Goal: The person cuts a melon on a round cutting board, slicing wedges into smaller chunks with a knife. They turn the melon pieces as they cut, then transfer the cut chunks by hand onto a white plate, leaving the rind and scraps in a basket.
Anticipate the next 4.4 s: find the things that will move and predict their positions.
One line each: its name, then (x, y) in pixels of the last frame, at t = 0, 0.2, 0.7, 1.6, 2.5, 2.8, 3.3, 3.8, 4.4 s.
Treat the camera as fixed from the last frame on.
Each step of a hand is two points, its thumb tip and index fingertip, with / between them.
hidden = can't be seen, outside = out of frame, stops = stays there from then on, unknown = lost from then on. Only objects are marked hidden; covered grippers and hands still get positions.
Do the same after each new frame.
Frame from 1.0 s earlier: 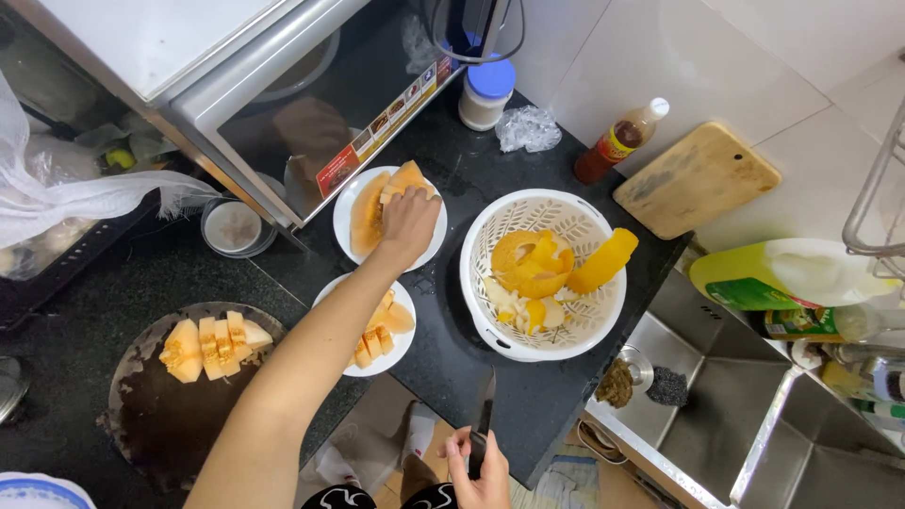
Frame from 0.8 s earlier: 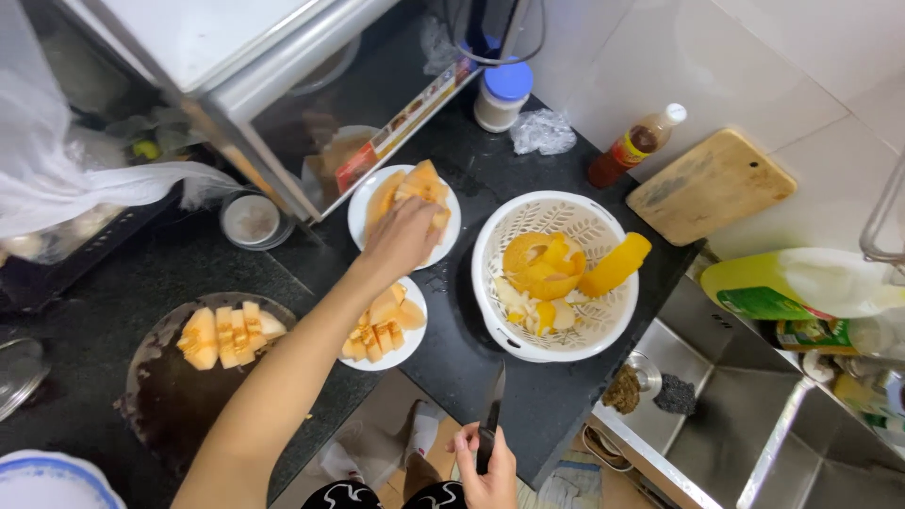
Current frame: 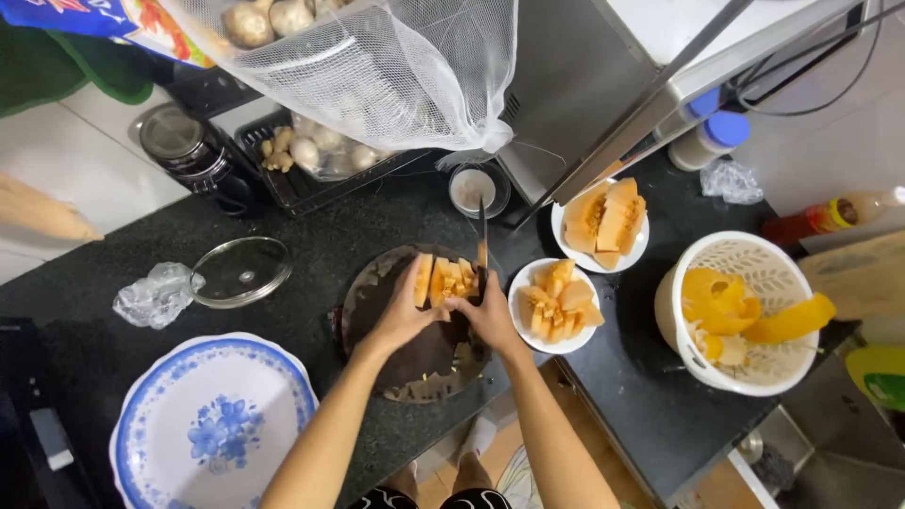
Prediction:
black-handled kitchen knife: (482, 252) (494, 267) (492, 300) (567, 295) (664, 202) (670, 189) (670, 198) (679, 207) (675, 307)
bunch of cut melon chunks: (445, 281) (444, 284) (442, 305) (506, 306) (613, 218) (621, 204) (609, 209) (616, 217) (616, 217)
left hand: (449, 313)/(416, 254) (452, 302)/(423, 261) (454, 319)/(425, 274) (514, 298)/(487, 267) (618, 197)/(595, 190) (633, 175)/(616, 170) (588, 193)/(578, 182) (597, 204)/(582, 186) (576, 314)/(588, 299)
right hand: (448, 299)/(474, 270) (452, 297)/(473, 287) (451, 318)/(466, 315) (523, 321)/(536, 322) (624, 232)/(637, 232) (626, 210)/(638, 204) (631, 214)/(649, 196) (645, 224)/(657, 208) (643, 331)/(630, 317)

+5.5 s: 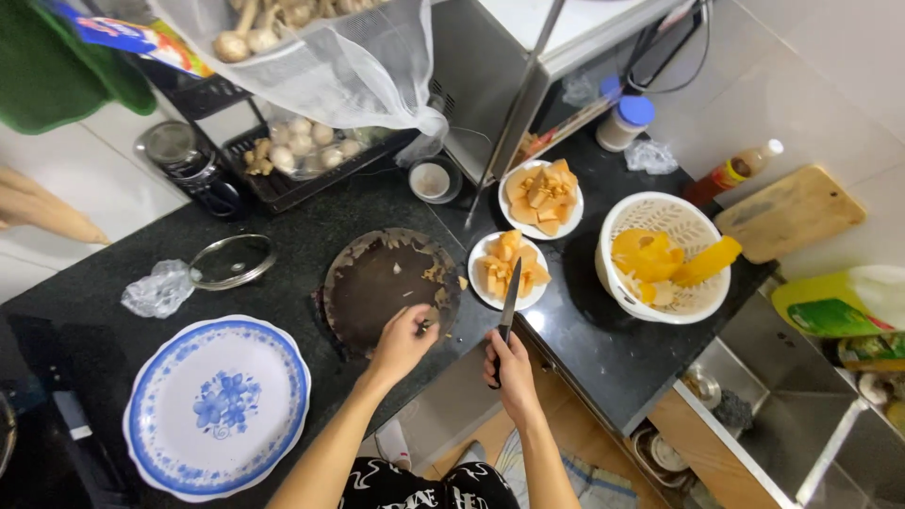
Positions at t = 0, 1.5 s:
black-handled kitchen knife: (508, 314) (542, 298)
left hand: (434, 327)/(426, 309) (458, 303)/(452, 282)
right hand: (494, 334)/(487, 339) (531, 315)/(525, 319)

